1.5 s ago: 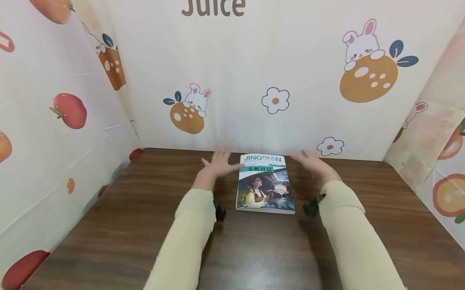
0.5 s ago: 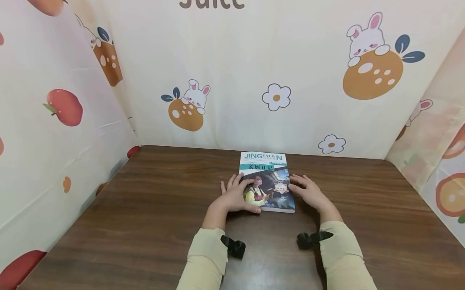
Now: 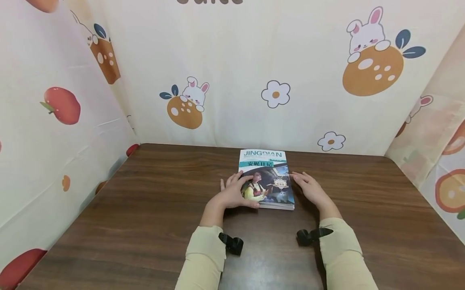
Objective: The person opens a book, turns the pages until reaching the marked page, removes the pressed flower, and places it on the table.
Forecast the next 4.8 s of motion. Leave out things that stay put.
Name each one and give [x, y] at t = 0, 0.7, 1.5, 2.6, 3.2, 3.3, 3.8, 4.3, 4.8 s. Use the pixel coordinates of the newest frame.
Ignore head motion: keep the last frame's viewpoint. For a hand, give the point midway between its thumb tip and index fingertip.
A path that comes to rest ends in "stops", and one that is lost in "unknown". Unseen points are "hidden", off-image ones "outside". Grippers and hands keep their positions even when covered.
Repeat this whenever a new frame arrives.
paperback book with teal illustrated cover: [265, 179] [263, 176] [244, 175] [242, 177] stops
left hand: [256, 191] [247, 185] [206, 174] [202, 184] [218, 186] [219, 186] [228, 179] [274, 189] [276, 182]
right hand: [294, 176] [289, 182] [290, 181] [289, 182] [287, 192] [289, 193] [286, 188] [285, 185] [294, 172]

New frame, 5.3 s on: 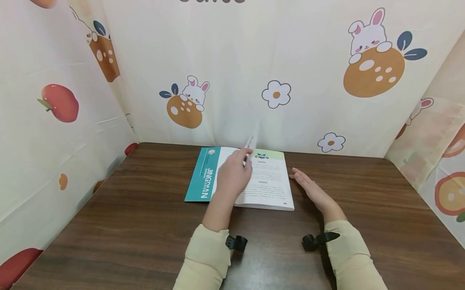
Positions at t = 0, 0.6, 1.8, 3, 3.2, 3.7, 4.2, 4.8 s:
left hand: [252, 157] [197, 160] [194, 185] [191, 180] [192, 168] [195, 166] [223, 163] [276, 190]
right hand: [296, 172] [294, 175] [293, 175] [288, 194] unknown

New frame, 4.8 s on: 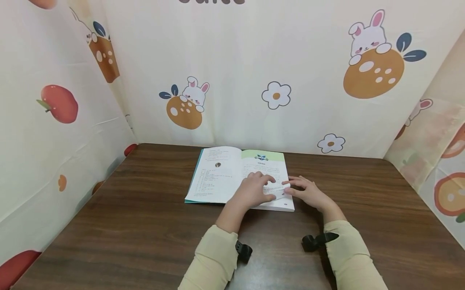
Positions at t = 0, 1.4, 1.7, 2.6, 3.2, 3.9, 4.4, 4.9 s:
left hand: [276, 190] [248, 158] [219, 157] [196, 188] [192, 187] [190, 185] [191, 186] [191, 182]
right hand: [286, 189] [294, 175] [294, 175] unknown

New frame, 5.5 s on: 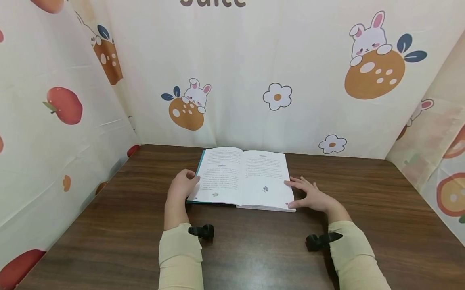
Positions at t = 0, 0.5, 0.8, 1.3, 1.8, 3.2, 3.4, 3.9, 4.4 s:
left hand: [195, 177] [200, 174] [211, 172] [254, 175] [278, 193] [272, 180] [266, 173] [240, 163] [216, 159]
right hand: [289, 195] [287, 190] [288, 187] [288, 185] unknown

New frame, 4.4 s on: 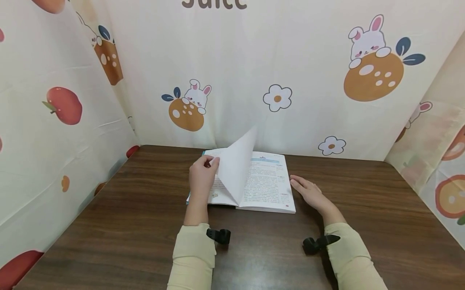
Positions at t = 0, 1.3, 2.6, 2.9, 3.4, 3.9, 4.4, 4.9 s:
left hand: [217, 159] [189, 197] [234, 187] [233, 186] [236, 182] [238, 179] [269, 186] [284, 195]
right hand: [293, 179] [293, 179] [292, 180] [289, 185] [290, 196] [289, 195] [288, 191] [288, 190]

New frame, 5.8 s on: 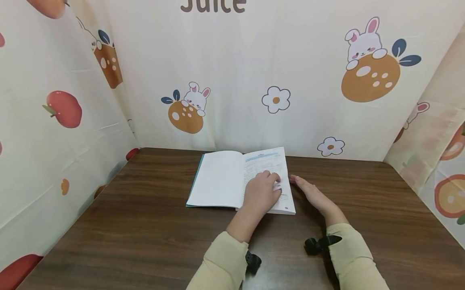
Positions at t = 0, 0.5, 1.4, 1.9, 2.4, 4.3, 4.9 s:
left hand: [279, 186] [254, 168] [209, 166] [197, 177] [195, 188] [207, 186] [231, 189]

